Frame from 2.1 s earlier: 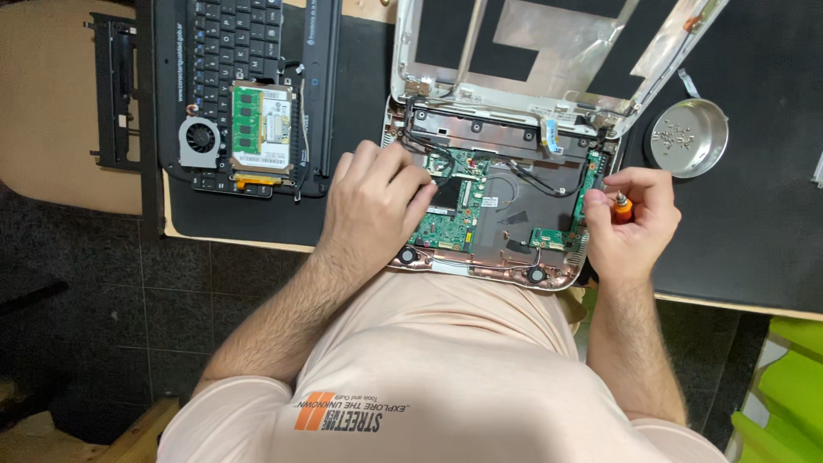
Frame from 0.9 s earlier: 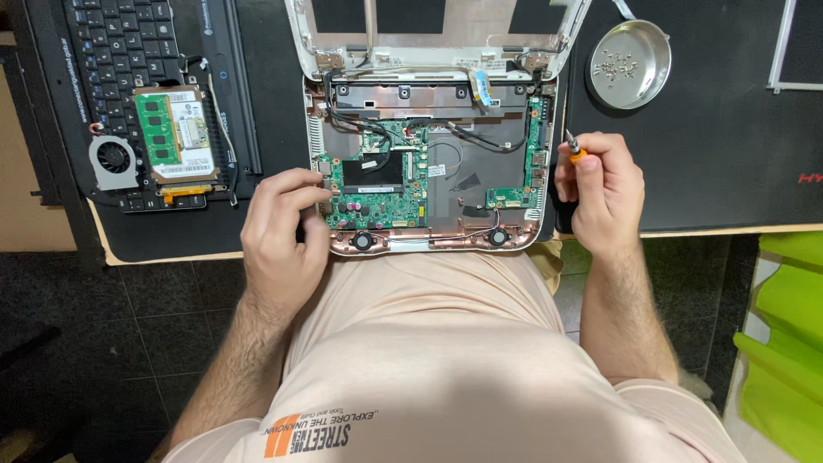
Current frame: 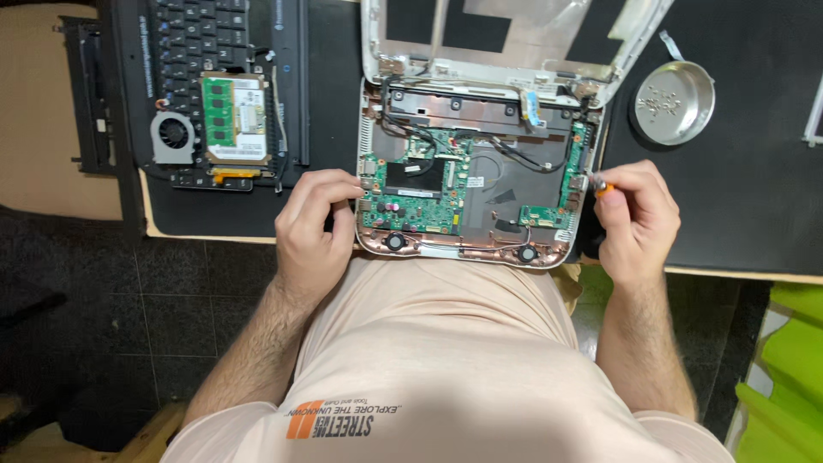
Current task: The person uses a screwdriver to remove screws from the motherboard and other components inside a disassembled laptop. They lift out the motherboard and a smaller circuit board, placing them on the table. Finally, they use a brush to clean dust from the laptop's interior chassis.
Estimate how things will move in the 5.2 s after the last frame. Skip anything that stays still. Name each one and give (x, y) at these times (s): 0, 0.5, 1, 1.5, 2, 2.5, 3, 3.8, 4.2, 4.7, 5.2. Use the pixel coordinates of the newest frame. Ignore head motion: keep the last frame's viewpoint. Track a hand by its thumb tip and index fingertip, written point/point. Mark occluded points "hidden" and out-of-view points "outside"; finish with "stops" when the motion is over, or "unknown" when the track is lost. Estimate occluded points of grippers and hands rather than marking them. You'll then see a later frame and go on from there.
orange-red screwdriver: (601, 186) (491, 170) (427, 122) (424, 120) (412, 132) (415, 126) (426, 127) (424, 109) (424, 110) (425, 108) (427, 102)
left hand: (334, 197)/(357, 192) (427, 217)/(405, 150) (424, 191)/(404, 148) (426, 188)/(405, 146) (427, 190)/(410, 142) (413, 185)/(413, 141) (418, 190)/(413, 140) stops
right hand: (610, 187)/(598, 181) (468, 174)/(480, 163) (415, 126)/(423, 101) (415, 126)/(423, 102) (413, 126)/(395, 125) (428, 117)/(397, 116) (407, 139)/(409, 111) (435, 106)/(398, 96) (435, 104)/(396, 85) (431, 108)/(408, 100) (440, 103)/(402, 61)

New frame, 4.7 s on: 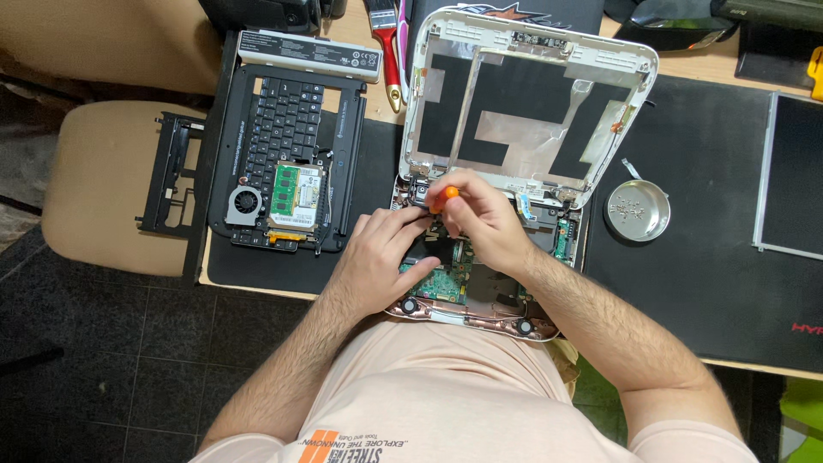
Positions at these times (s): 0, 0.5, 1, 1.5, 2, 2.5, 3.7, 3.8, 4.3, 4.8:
orange-red screwdriver: (445, 197) (446, 192) (452, 193) (452, 189) (508, 222) (699, 239) (487, 294) (487, 295) (476, 298) (476, 309)
left hand: (440, 260)/(432, 222) (439, 258)/(431, 220) (439, 257)/(430, 224) (438, 257)/(431, 223) (434, 254)/(428, 224) (433, 250)/(431, 227) (438, 302)/(438, 254) stops
right hand: (449, 197)/(432, 190) (456, 194)/(430, 164) (433, 209)/(443, 180) (447, 196)/(440, 172) (513, 223)/(513, 202) (660, 221)/(677, 221) (468, 300)/(488, 271) (469, 299)/(485, 274) (463, 301)/(463, 285) (477, 318)/(477, 299)

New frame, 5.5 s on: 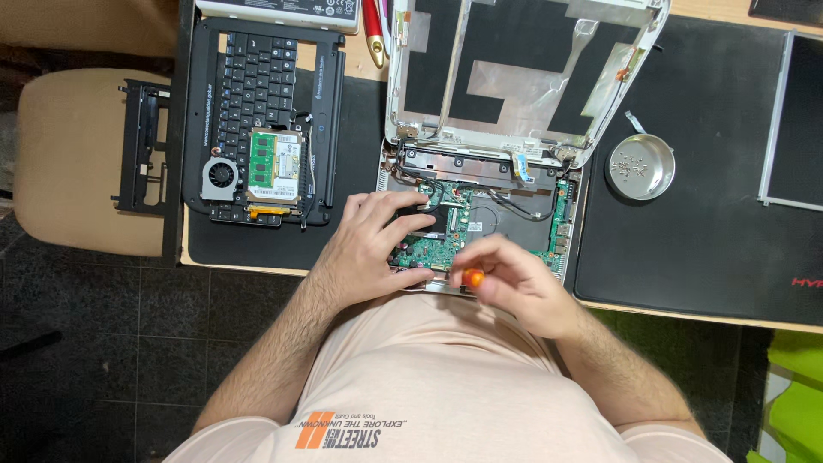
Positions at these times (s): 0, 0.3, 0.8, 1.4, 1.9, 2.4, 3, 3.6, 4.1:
orange-red screwdriver: (472, 278) (472, 276) (472, 275) (470, 275) (484, 254) (547, 244) (714, 195) (496, 235) (398, 253)
left hand: (436, 277)/(431, 222) (436, 276)/(432, 223) (437, 276)/(433, 223) (433, 275)/(431, 225) (435, 273)/(431, 224) (437, 274)/(434, 224) (438, 268)/(435, 221) (393, 268)/(396, 217) (381, 269)/(377, 199)
right hand: (474, 284)/(453, 261) (476, 276)/(453, 272) (462, 288)/(455, 274) (462, 290)/(460, 267) (470, 258)/(466, 242) (543, 247)/(544, 230) (682, 182)/(709, 187) (467, 249)/(491, 217) (391, 258)/(383, 240)

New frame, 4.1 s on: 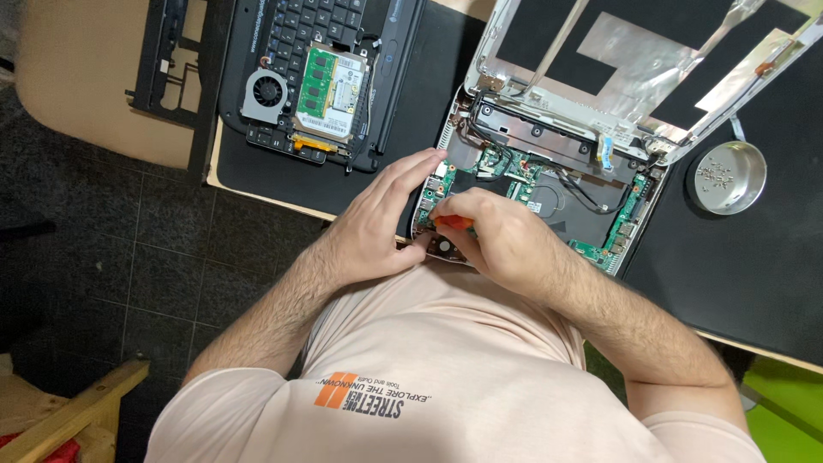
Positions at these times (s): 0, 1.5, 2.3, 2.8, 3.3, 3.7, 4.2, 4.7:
orange-red screwdriver: (451, 223) (434, 240) (445, 235) (441, 227) (446, 235) (445, 228) (436, 234) (441, 228)
left hand: (424, 234)/(442, 157) (449, 242)/(447, 178) (437, 234)/(448, 182) stops
right hand: (441, 226)/(438, 205) (433, 247)/(419, 238) (432, 246)/(422, 237) (447, 224)/(424, 226) (435, 260)/(426, 215) (432, 255)/(428, 217) (432, 236)/(411, 229) (435, 245)/(419, 219)

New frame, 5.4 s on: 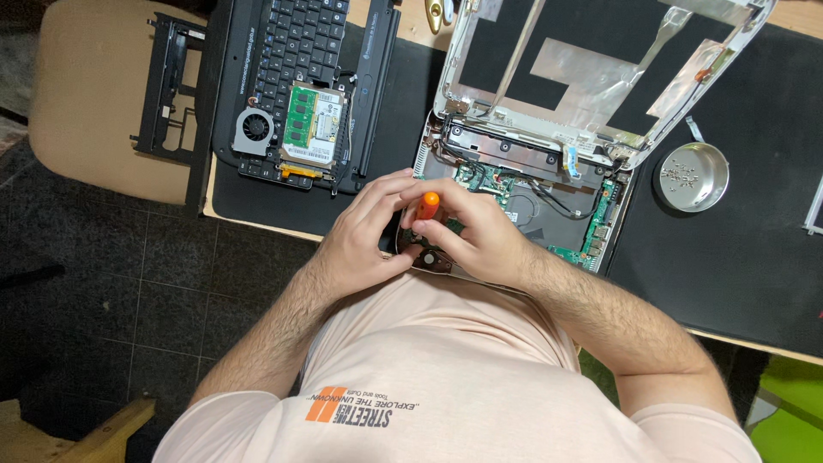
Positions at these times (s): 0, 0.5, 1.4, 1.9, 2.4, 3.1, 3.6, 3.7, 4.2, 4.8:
orange-red screwdriver: (427, 208) (542, 209) (814, 213) (577, 250) (578, 240) (581, 240) (584, 246) (582, 247) (574, 247) (568, 240)
green motherboard: (471, 195) (471, 195) (471, 195) (471, 195) (473, 212) (476, 218) (473, 230) (472, 230) (459, 239) (480, 240)
left hand: (417, 246)/(427, 194) (422, 245)/(431, 198) (435, 247)/(433, 198) (440, 250)/(438, 190) (448, 257)/(437, 173) (458, 261)/(456, 181) (458, 281)/(443, 185) (457, 281)/(440, 185) (442, 289)/(428, 195) (468, 294)/(458, 208)
right hand: (416, 220)/(401, 194) (532, 220)/(527, 199) (779, 188)/(789, 194) (547, 275)/(553, 269) (560, 267)/(554, 263) (571, 266)/(561, 265) (555, 274)/(563, 268) (550, 277)/(561, 268) (531, 276)/(553, 266) (518, 268)/(546, 257)

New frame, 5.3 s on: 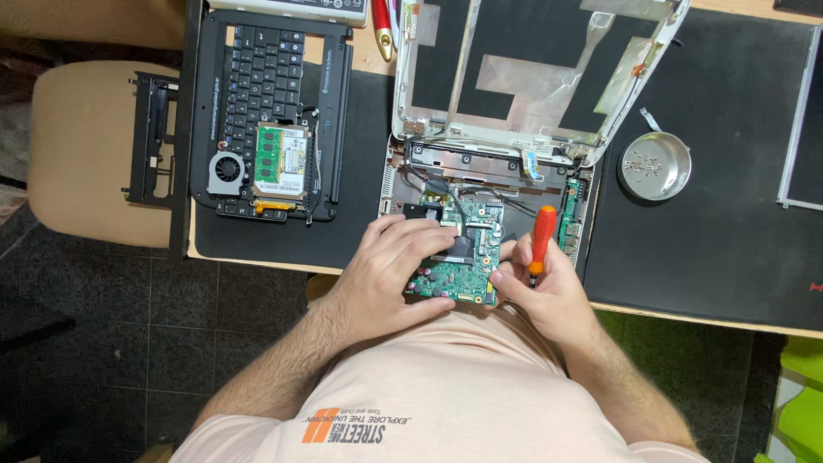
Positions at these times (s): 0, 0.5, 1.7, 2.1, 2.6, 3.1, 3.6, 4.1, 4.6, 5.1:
orange-red screwdriver: (540, 243) (542, 246) (532, 245) (553, 235) (556, 237) (567, 234) (572, 234) (574, 228) (540, 208) (501, 200)
green motherboard: (451, 253) (456, 262) (439, 252) (437, 270) (455, 246) (457, 231) (454, 233) (457, 231) (442, 217) (409, 266)
left hand: (459, 304)/(457, 240) (468, 323)/(464, 245) (417, 279)/(416, 231) (417, 271)/(425, 236) (416, 257)/(424, 226) (398, 244)/(410, 237) (409, 250)/(416, 238) (415, 263)/(420, 256) (407, 261)/(419, 266) (365, 248)/(372, 235)
right hand: (498, 276)/(525, 263) (503, 279)/(528, 268) (498, 270)/(523, 265) (498, 261)/(532, 252) (503, 262)/(535, 255) (514, 257)/(549, 250) (513, 251)/(549, 247) (514, 243)/(553, 240) (482, 237)/(526, 222) (455, 239)/(487, 222)

